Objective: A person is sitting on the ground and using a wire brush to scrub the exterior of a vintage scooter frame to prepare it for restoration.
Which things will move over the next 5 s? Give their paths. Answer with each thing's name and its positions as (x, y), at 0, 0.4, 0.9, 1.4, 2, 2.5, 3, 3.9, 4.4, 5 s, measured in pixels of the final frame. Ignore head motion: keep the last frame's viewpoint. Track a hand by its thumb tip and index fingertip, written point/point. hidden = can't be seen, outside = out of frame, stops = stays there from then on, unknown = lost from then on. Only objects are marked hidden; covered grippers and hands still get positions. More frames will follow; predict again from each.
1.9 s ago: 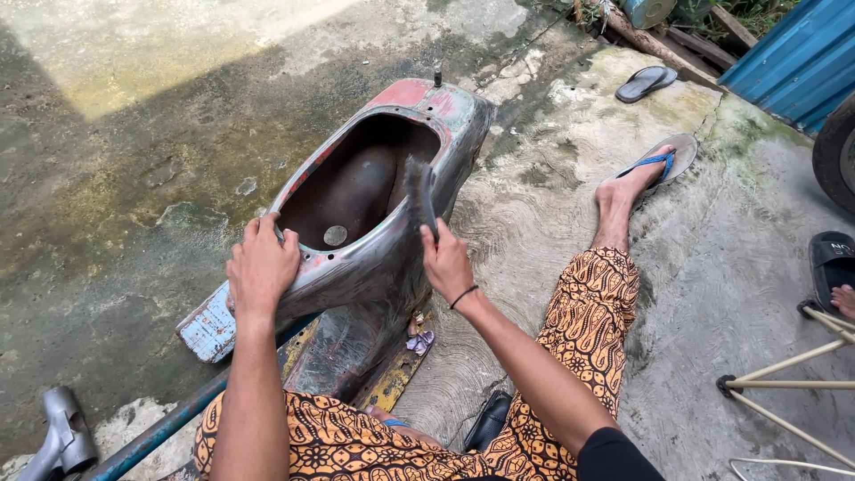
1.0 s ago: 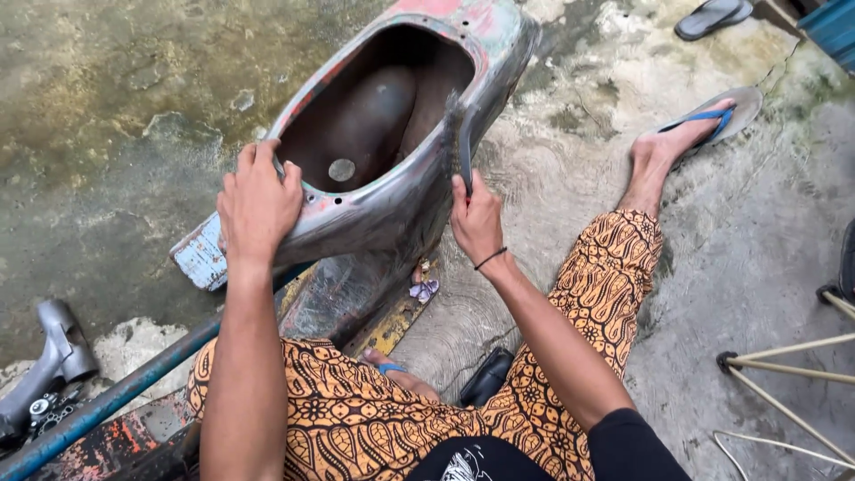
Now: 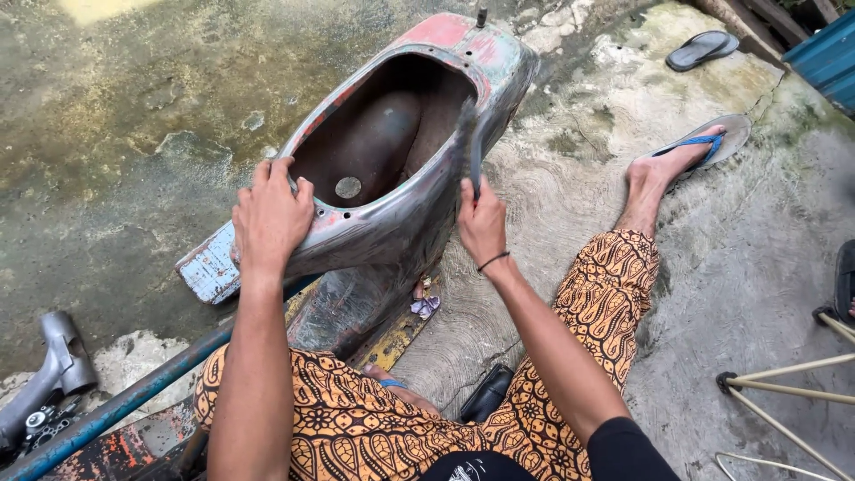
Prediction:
wire brush with grey handle: (470, 147) (470, 156) (463, 167) (439, 199) (455, 161) (437, 196) (444, 207) (482, 128) (488, 114) (483, 123)
right hand: (468, 181)/(461, 200) (465, 186)/(462, 206) (460, 195)/(458, 217) (438, 220)/(440, 238) (450, 198)/(453, 218) (436, 223)/(438, 241) (442, 227)/(441, 245) (472, 166)/(470, 185) (474, 153)/(472, 173) (472, 160)/(472, 180)

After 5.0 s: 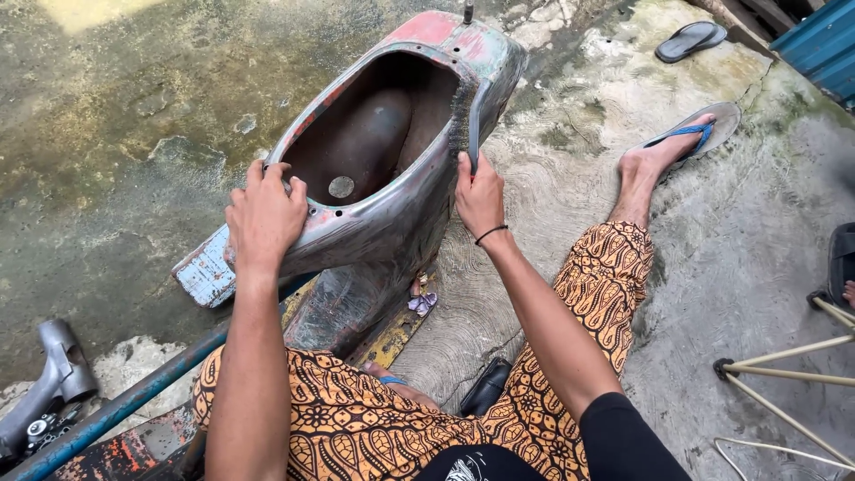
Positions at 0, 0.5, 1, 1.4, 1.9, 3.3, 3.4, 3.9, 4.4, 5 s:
wire brush with grey handle: (470, 123) (474, 123) (451, 145) (483, 127) (421, 200) (483, 115) (480, 121) (479, 118) (441, 153) (428, 166)
left hand: (292, 183)/(288, 172) (292, 183)/(287, 173) (293, 184)/(288, 172) (301, 184)/(296, 166) (352, 192)/(335, 221) (349, 198)/(340, 220) stops
right hand: (460, 159)/(462, 179) (464, 156)/(462, 177) (453, 183)/(452, 201) (472, 163)/(477, 151) (424, 224)/(425, 225) (467, 149)/(466, 158) (467, 149)/(464, 158) (463, 152)/(468, 156) (439, 183)/(440, 187) (424, 202)/(432, 200)

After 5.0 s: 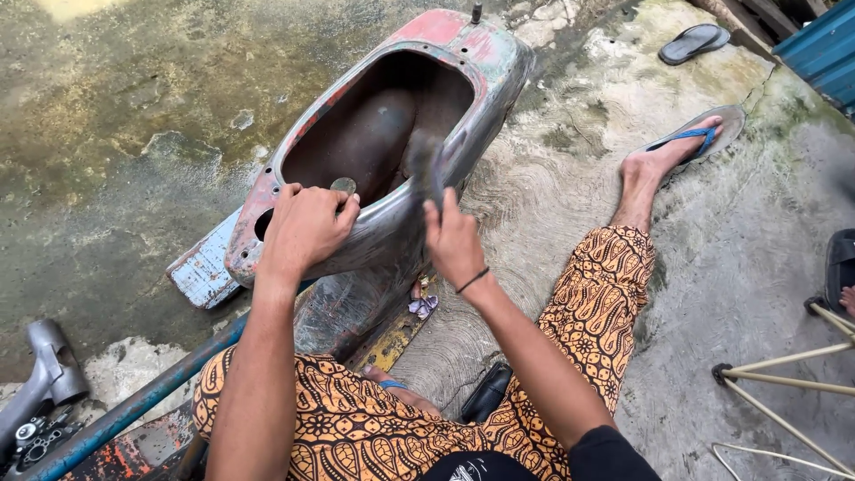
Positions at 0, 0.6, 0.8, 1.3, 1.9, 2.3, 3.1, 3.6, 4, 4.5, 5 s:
wire brush with grey handle: (430, 170) (434, 171) (483, 125) (447, 152) (454, 152) (443, 162) (437, 162) (407, 199) (480, 121) (481, 124) (453, 153)
right hand: (426, 206)/(433, 204) (435, 202)/(435, 210) (468, 156)/(469, 162) (445, 183)/(445, 189) (446, 185)/(447, 189) (441, 193)/(441, 197) (435, 198)/(441, 203) (405, 230)/(415, 234) (466, 152)/(470, 155) (468, 156)/(472, 158) (446, 184)/(447, 188)

